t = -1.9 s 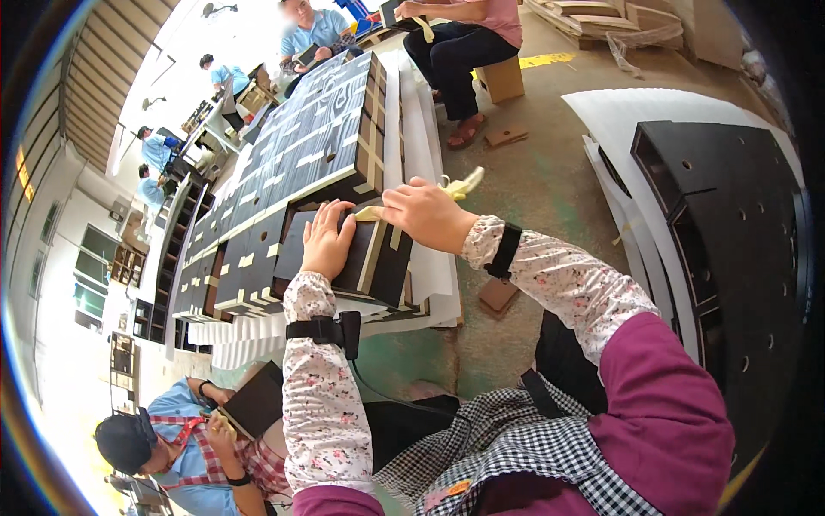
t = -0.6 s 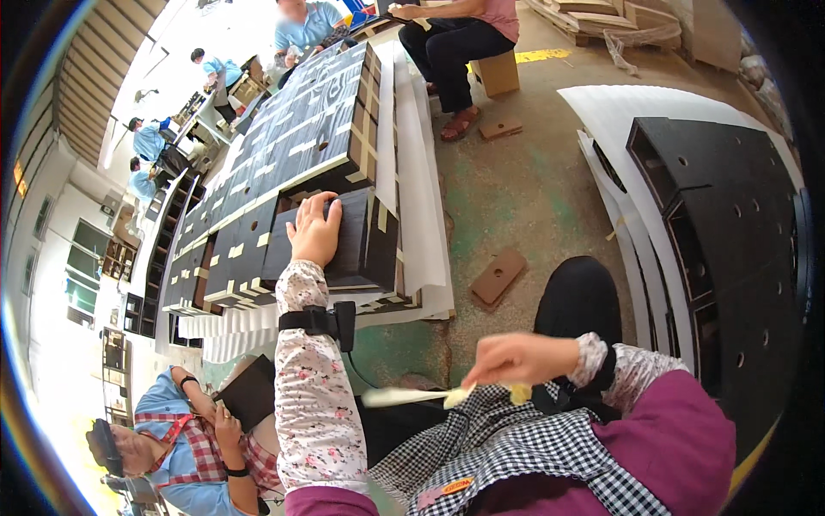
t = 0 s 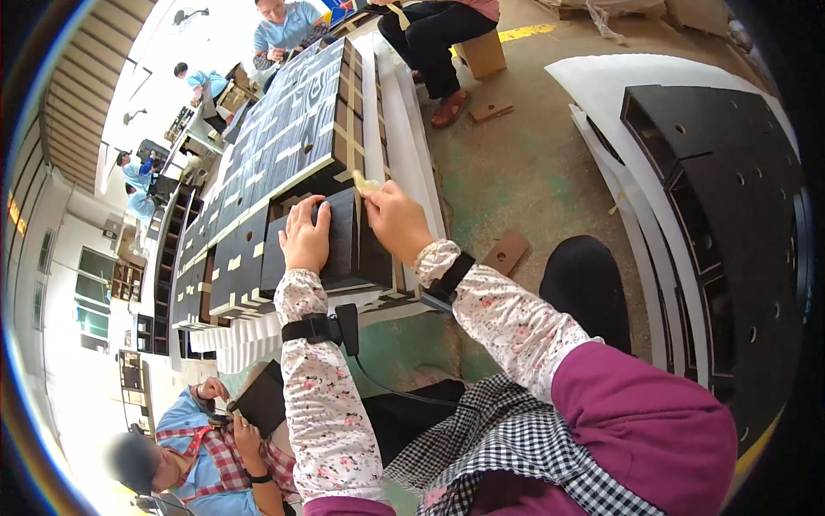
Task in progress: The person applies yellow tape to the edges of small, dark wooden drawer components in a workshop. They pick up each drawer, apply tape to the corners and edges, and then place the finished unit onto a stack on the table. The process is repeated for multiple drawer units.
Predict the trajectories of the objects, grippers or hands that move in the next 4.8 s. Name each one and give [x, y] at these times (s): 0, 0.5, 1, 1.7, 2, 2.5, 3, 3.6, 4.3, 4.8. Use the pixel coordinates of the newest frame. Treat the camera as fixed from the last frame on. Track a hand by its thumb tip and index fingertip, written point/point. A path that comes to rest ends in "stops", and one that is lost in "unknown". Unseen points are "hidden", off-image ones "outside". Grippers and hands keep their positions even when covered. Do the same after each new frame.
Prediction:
crumpled wad of yellow tape: [365, 184] [360, 180] [385, 227] [348, 171] [362, 159] [349, 174] [380, 221] [392, 189] [373, 232] [454, 301]
right hand: [366, 204]/[367, 202] [363, 195]/[363, 193] [371, 177]/[368, 173] [361, 197]/[352, 188] [376, 183]/[371, 175] [361, 202]/[354, 196] [393, 254]/[387, 251] [402, 204]/[400, 197] [375, 260]/[372, 255] [419, 261]/[417, 266]

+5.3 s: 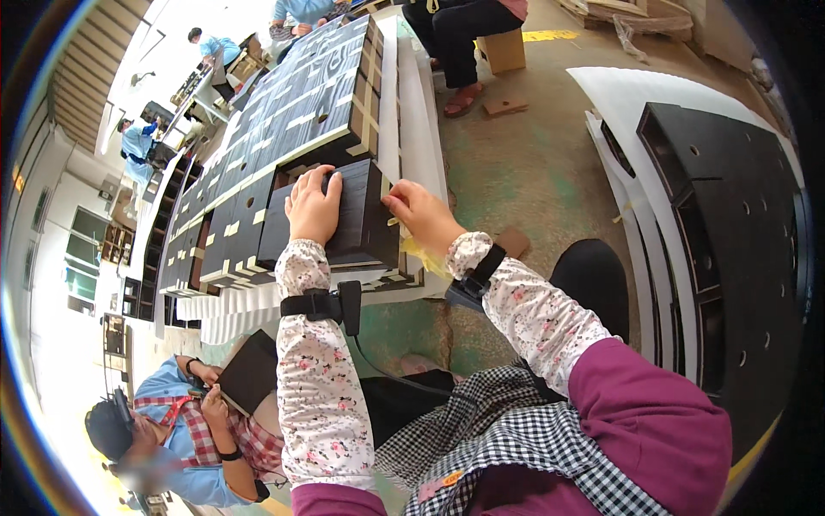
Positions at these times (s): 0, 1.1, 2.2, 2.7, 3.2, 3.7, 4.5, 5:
dark wooden drawer box: [344, 222] [308, 226] [305, 219] [294, 252] [287, 274] [326, 244] [328, 258] [322, 250]
crumpled wad of yellow tape: [423, 253] hidden hidden hidden [449, 179] [470, 261] [502, 297] [535, 280]
left hand: [337, 177]/[330, 169] [368, 153]/[353, 147] [371, 153]/[366, 149] [379, 205]/[368, 195] [369, 232]/[353, 219] [348, 266]/[327, 256] [290, 306]/[302, 293] [284, 321]/[295, 298]
right hand: [385, 202]/[394, 201] [434, 135]/[425, 131] unknown

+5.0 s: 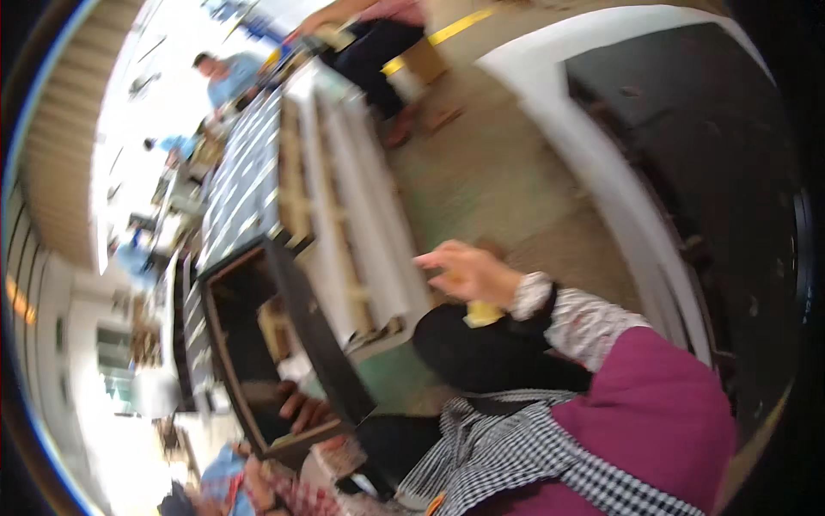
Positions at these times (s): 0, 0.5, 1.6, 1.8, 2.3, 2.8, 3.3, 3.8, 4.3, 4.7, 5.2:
dark wooden drawer box: [284, 348] [362, 286] [356, 290] [396, 277] [425, 167] [499, 31] [579, 27] [570, 34] stops
crumpled wad of yellow tape: [482, 311] [541, 215] [474, 310] [496, 299] [491, 211] [494, 70] [541, 41] [491, 52] [494, 80] [497, 114] [500, 178]
left hand: [277, 408]/[277, 389] [317, 346]/[335, 332] [345, 304]/[346, 277] [378, 293]/[387, 274] [385, 280]/[391, 264] [420, 340]/[426, 329] [420, 346]/[425, 339] [415, 344]/[418, 333] [414, 351]/[416, 335] [411, 357]/[411, 340] [421, 341]/[424, 322]
right hand: [441, 284]/[421, 260] [453, 278]/[424, 241] [402, 255]/[418, 249] [436, 243]/[444, 250] [459, 147]/[475, 165] [493, 36]/[494, 40] [550, 39]/[558, 37] [500, 15]/[497, 20] [580, 92]/[570, 63] [582, 88]/[580, 64] [435, 162]/[435, 147]

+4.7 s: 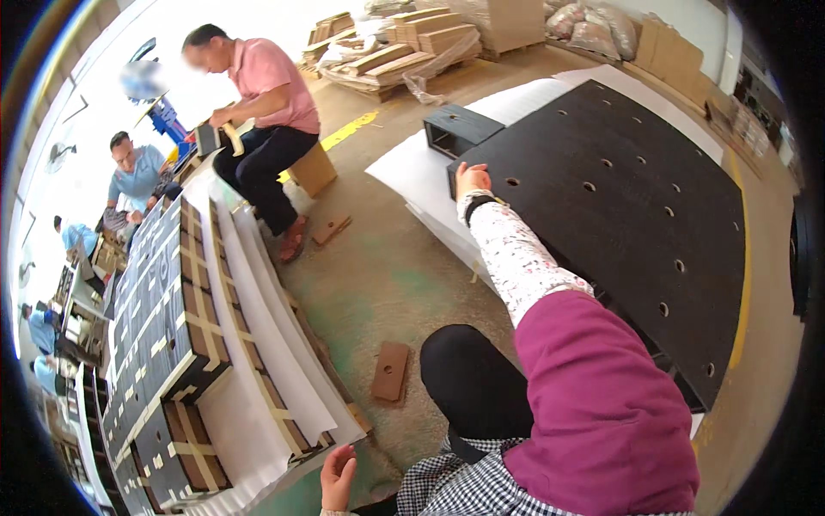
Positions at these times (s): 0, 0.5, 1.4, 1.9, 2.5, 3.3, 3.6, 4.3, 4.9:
dark wooden drawer box: [178, 451] [178, 451] [180, 443] [181, 440] [184, 433] [189, 443] [188, 452] [200, 444] [213, 443]
crumpled wad of yellow tape: [395, 223] [407, 285] [345, 423] [349, 423] [352, 421] [362, 432] [290, 479] [282, 471] [332, 478]
brown wooden panel with a hole: [198, 446] [198, 446] [198, 446] [200, 444] [202, 437] [212, 447] [216, 455] [227, 430] [237, 443]
left hand: [352, 462]/[347, 446] [360, 445]/[356, 428] [189, 439]/[172, 441] [176, 437]/[174, 441] [174, 429]/[173, 434] [188, 439]/[190, 444] [200, 445]/[200, 448] [213, 470]/[203, 461] [233, 447]/[200, 434]
right hand: [468, 181]/[465, 159] [345, 276]/[342, 262] [314, 387]/[309, 393] [318, 390]/[312, 396] [322, 391]/[317, 396] [312, 419]/[319, 429] [232, 451]/[242, 466] [228, 448]/[233, 457] [274, 455]/[288, 465]

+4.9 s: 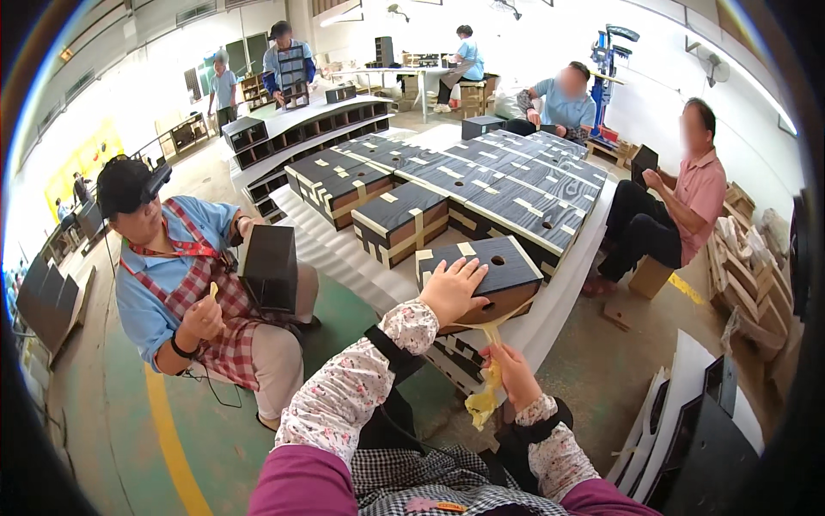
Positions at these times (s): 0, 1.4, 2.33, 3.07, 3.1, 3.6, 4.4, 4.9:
crumpled wad of yellow tape: [483, 397] [587, 328] [478, 374] [475, 416] [479, 417] [514, 402] [506, 405] [504, 409]
brown wooden panel with a hole: [494, 306] [485, 293] [511, 306] [503, 306] stops
left hand: [485, 301]/[483, 265] [483, 278]/[479, 253] [495, 304]/[498, 269] [493, 301]/[495, 273] [494, 301]/[496, 275] [512, 380]/[517, 360] [496, 367]/[500, 368] [501, 383]/[508, 372]
right hand: [495, 343]/[482, 355] [587, 282]/[587, 283] [468, 344]/[471, 337] [449, 393]/[454, 383] [458, 394]/[463, 382] [514, 383]/[524, 370] [507, 388]/[505, 379] [512, 380]/[509, 382]

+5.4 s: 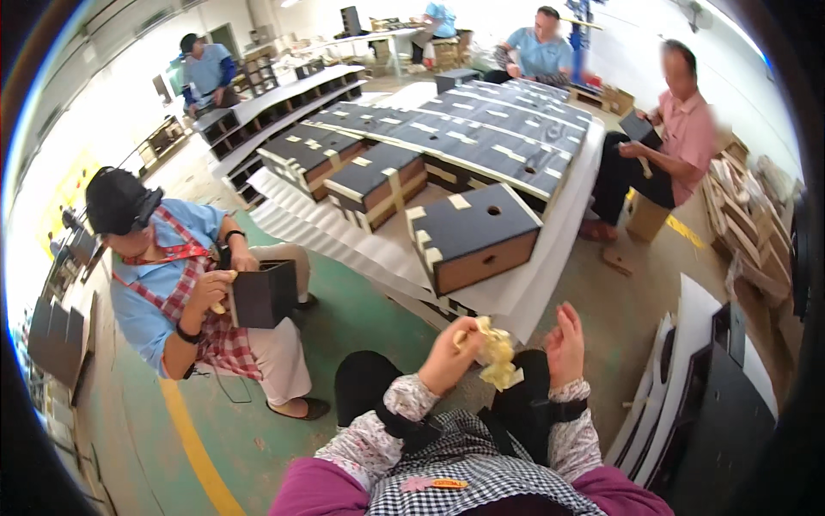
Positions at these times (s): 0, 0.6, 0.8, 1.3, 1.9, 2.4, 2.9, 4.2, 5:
crumpled wad of yellow tape: [495, 356] [496, 359] [495, 357] [508, 354] [537, 335] [517, 360] [440, 325] hidden hidden
brown wooden panel with a hole: [487, 261] [487, 261] [487, 261] [487, 261] [487, 261] [487, 261] [487, 261] [487, 261] [492, 303]
left hand: [481, 338]/[482, 332] [494, 331]/[489, 316] [496, 331]/[487, 313] [515, 364]/[513, 331] [524, 335]/[523, 318] [531, 352]/[538, 330] [432, 309]/[437, 300] [318, 349]/[321, 347] [474, 241]/[468, 209]
right hand: [565, 314]/[563, 304] [503, 321]/[504, 304] [506, 318]/[502, 314] [528, 310]/[514, 299] [587, 297]/[574, 293] [577, 306]/[568, 292] [597, 305]/[595, 292] [550, 316]/[542, 306] [463, 339]/[466, 334]

